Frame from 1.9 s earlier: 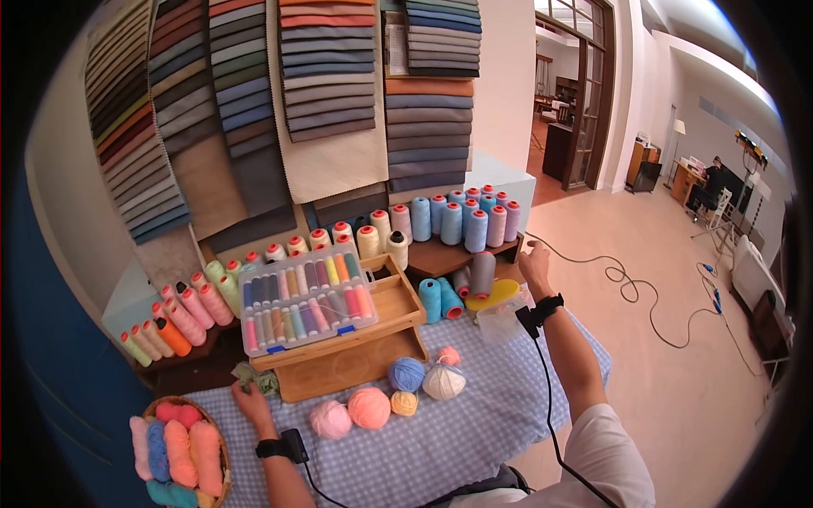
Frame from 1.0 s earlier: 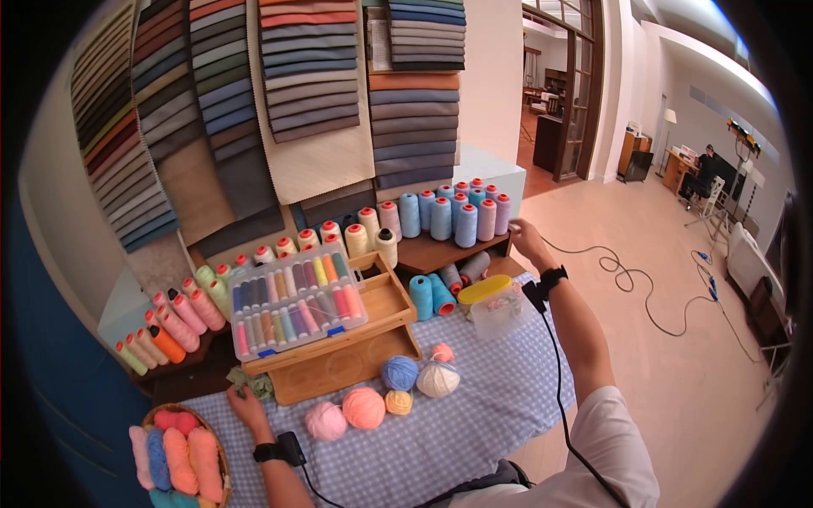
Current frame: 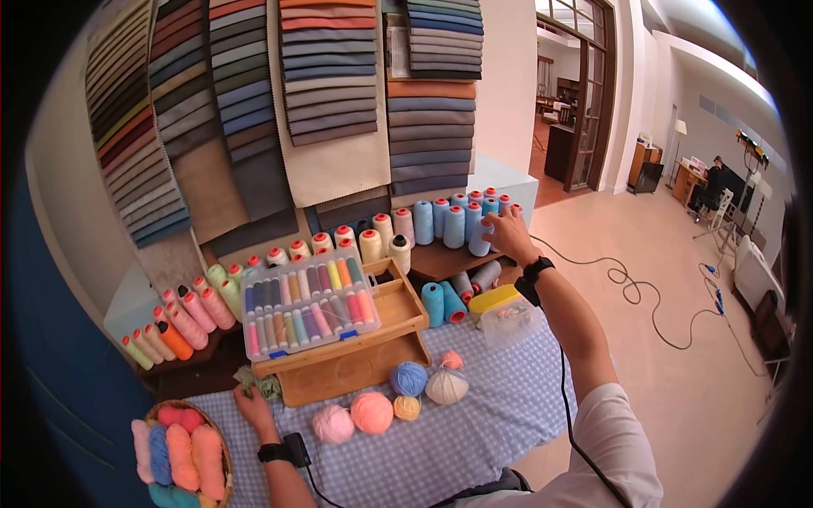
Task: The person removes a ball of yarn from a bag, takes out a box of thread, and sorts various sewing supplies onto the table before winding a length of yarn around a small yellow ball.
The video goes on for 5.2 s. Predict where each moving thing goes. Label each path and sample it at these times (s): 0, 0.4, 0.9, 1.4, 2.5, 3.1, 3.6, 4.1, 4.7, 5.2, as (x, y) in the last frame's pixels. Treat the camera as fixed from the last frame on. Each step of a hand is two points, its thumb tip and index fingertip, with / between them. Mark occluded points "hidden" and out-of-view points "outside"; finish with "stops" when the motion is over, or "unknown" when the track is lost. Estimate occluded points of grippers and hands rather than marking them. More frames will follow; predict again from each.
light blue thread cone: (481, 236) (458, 275) (442, 322) stops
pale mauve thread cone: (498, 239) (482, 286) (475, 341) stops
green cloth: (258, 384) (257, 384) (257, 384) (254, 386) (267, 402) stops
orange thread cone: (174, 340) (174, 340) (174, 340) (174, 340) (167, 327) (176, 341) (199, 401) stops
pink thread cone: (188, 326) (188, 326) (188, 326) (188, 326) (188, 322) (190, 326) (205, 334) (230, 353) (230, 368) (230, 368)
left hand: (250, 386)/(243, 381) (251, 385)/(243, 380) (250, 385)/(243, 381) (252, 379)/(247, 380) (203, 329)/(184, 305) (209, 342)/(205, 329) (241, 362)/(235, 351) (212, 368)/(205, 363) (229, 310)/(214, 281) (222, 323)/(214, 304)
right hand: (488, 236)/(487, 220) (468, 273)/(467, 258) (445, 292)/(443, 284) (467, 341)/(463, 338) (393, 484)/(388, 495) stops

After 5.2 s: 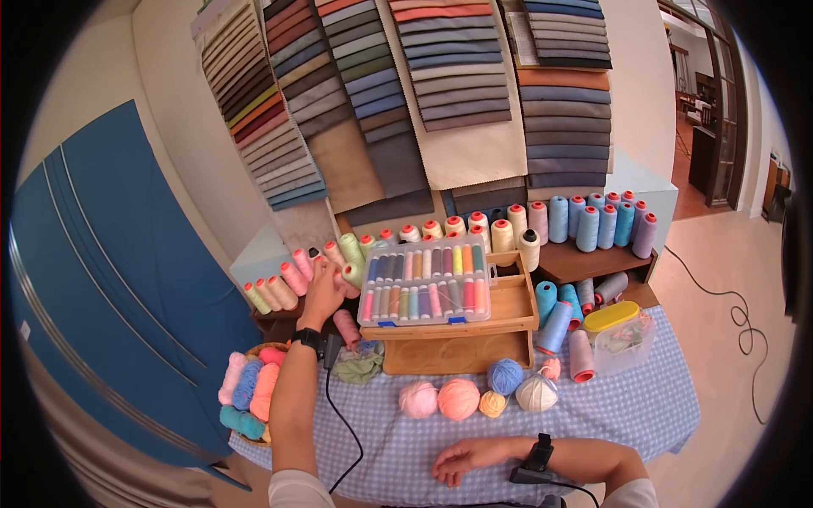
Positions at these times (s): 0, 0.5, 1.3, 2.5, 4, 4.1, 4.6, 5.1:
clear plastic thread box: (424, 283) (424, 283) (424, 283) (429, 284) (459, 292) (479, 303) (488, 392) (462, 465)
salmon pink thread cone: (344, 284) (360, 333) stops
light green thread cone: (354, 276) (377, 347) stops
dark green thread spool: (478, 258) (478, 258) (478, 258) (478, 258) (518, 262) (542, 275) (561, 363) (520, 436)
orange thread spool: (467, 259) (467, 259) (467, 259) (467, 259) (506, 263) (530, 276) (551, 365) (509, 438)
yellow thread spool: (457, 260) (457, 260) (457, 260) (457, 260) (494, 264) (517, 276) (540, 366) (498, 441)
maroon thread spool: (447, 262) (447, 262) (447, 262) (447, 262) (481, 265) (504, 277) (526, 366) (486, 444)
dark brown thread spool: (437, 263) (437, 263) (437, 263) (437, 263) (468, 265) (491, 277) (512, 367) (474, 446)
coral thread spool: (481, 296) (481, 296) (481, 296) (481, 296) (526, 309) (548, 326) (555, 414) (539, 447)
white thread spool: (427, 264) (427, 264) (427, 264) (427, 264) (455, 266) (478, 277) (499, 368) (462, 448)
left hand: (343, 286)/(339, 268) (316, 308)/(308, 298) (420, 383)/(425, 373) (377, 312)/(360, 289) (405, 333)/(372, 299) (425, 350)/(391, 308) (443, 451)/(404, 397) outside/(394, 476)
right hand: (442, 471)/(434, 477) (441, 470)/(434, 478) (439, 472)/(437, 479) (440, 468)/(434, 474) (505, 336)/(539, 295) (526, 354)/(561, 311) (530, 445)/(576, 391) outside/(509, 475)

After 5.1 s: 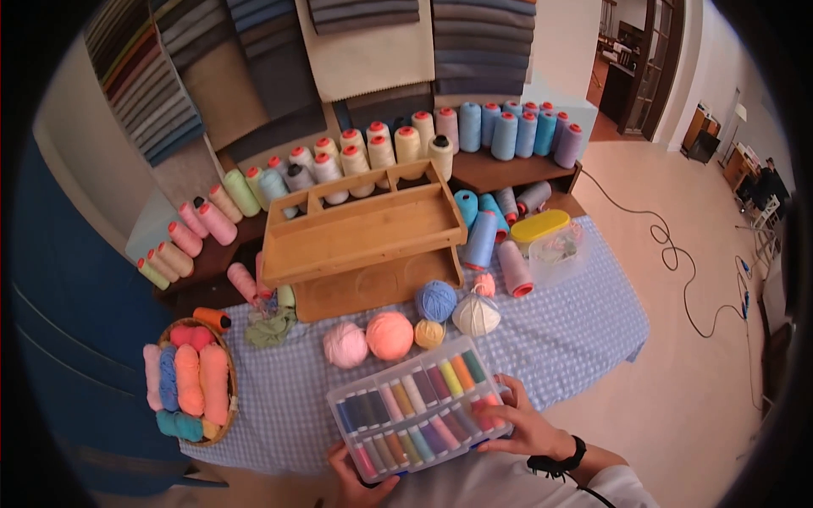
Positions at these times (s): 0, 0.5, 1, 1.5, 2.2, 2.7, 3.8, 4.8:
coral thread spool: (500, 377) (488, 404) (488, 403) hidden hidden (490, 407) (492, 409) (486, 394)
left hand: (396, 473)/(350, 441) (406, 464)/(376, 432) (408, 461)/(384, 427) (407, 462)/(354, 422) (406, 466)/(344, 419) (390, 459)/(344, 415) (413, 477)/(389, 473) (393, 471)/(370, 414)
right hand: (480, 453)/(476, 413) (483, 440)/(471, 433) (479, 441)/(474, 439) (476, 445)/(488, 413) (472, 442)/(482, 388) (475, 443)/(474, 398) (481, 441)/(478, 397) (499, 428)/(493, 400)

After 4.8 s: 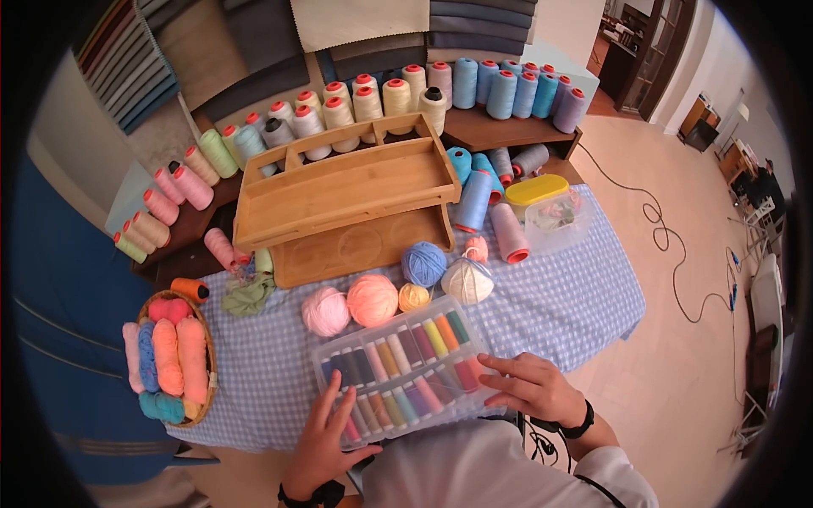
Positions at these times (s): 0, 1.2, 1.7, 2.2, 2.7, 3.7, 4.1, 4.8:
dark green thread spool: (457, 328) (473, 345) (525, 277) (520, 268) stops
orange thread spool: (446, 333) (456, 349) (469, 346) (466, 345) (473, 354) (501, 288) stops
yellow thread spool: (434, 338) (444, 354) (446, 354) (446, 356) (449, 362) (449, 364) (457, 367) (547, 274)
maroon thread spool: (423, 343) (433, 358) (434, 358) (435, 360) (438, 365) stops
dark brown thread spool: (409, 348) (417, 363) (418, 362) (419, 362) (421, 368) stops
coral thread spool: (478, 368) (481, 391) (481, 390) (481, 392) (481, 399) stops
white thread spool: (398, 353) (406, 367) (406, 367) (406, 367) (409, 371) stops
left hand: (379, 451)/(353, 389) (308, 289)/(316, 286) (310, 291)/(320, 292) (312, 289)/(320, 290) (315, 290)/(321, 291) stops
right hand: (491, 406)/(486, 376) (473, 340)/(477, 326) (541, 280)/(543, 277) (469, 353)/(469, 328) (464, 360)/(472, 335) (452, 362)/(450, 339) (462, 361)/(465, 344) (558, 285)/(561, 278)

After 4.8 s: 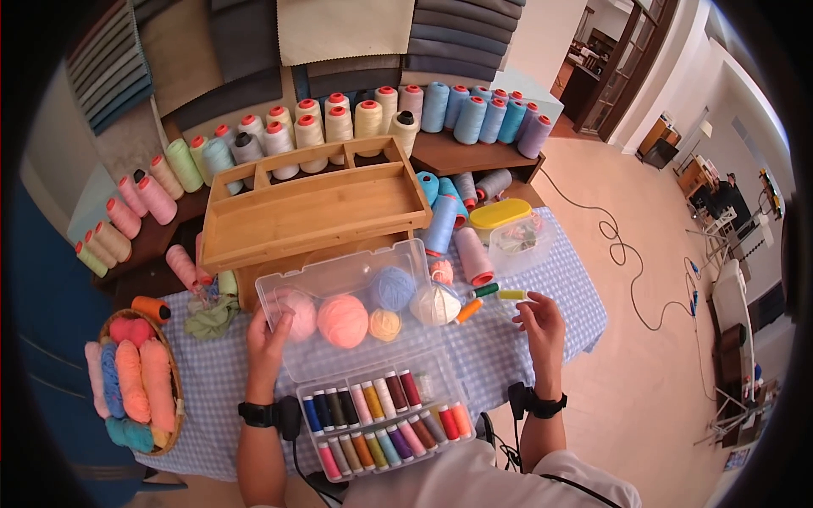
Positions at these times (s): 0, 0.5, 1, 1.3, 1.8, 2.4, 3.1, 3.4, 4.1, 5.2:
maroon thread spool: (410, 389) (409, 388) (418, 394) (483, 338) (493, 305) stops
dark brown thread spool: (396, 392) (396, 392) (393, 393) (392, 394) (392, 394) (396, 390) (398, 397) (409, 391) (452, 339) (454, 339)
left hand: (287, 317)/(290, 316) (287, 317)/(290, 314) (286, 316)/(288, 314) (287, 316)/(288, 311) (284, 315)/(286, 299) (286, 313)/(288, 311) stops
right hand: (524, 305)/(527, 298) (443, 383)/(439, 363) (426, 394)/(430, 379) (497, 330)/(499, 332) (504, 329)/(504, 325) (406, 421)/(386, 387) (409, 404)/(395, 387) (422, 394)/(409, 381) (467, 336)/(466, 319) (467, 426)/(452, 409)

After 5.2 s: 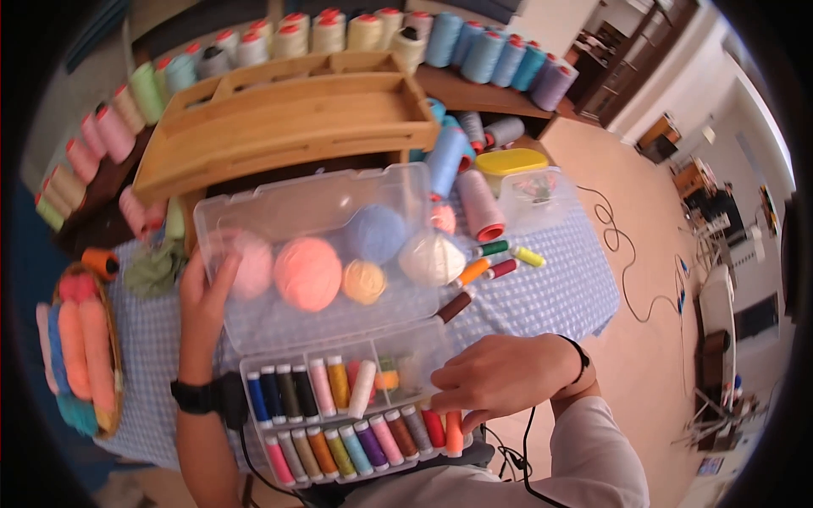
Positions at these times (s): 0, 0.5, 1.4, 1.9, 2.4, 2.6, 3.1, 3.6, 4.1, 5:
clear plastic thread box: (352, 399) (345, 394) (347, 396) (338, 397) (329, 396) (334, 395) (347, 396) (346, 396) (342, 399) (351, 398)
coral thread spool: (453, 433) (453, 439) (488, 305) stops
white thread spool: (362, 387) (355, 389) (360, 390) (367, 387) (371, 405) (373, 409) (480, 180) (463, 235) stops
right hand: (471, 425)/(452, 401) (475, 429)/(463, 413) (496, 289)/(495, 269) (429, 393)/(384, 369) (380, 405)/(351, 389) (382, 411)/(356, 396) (484, 201)/(488, 184) (478, 203)/(488, 195) (425, 380)/(402, 359) (452, 434)/(423, 411)

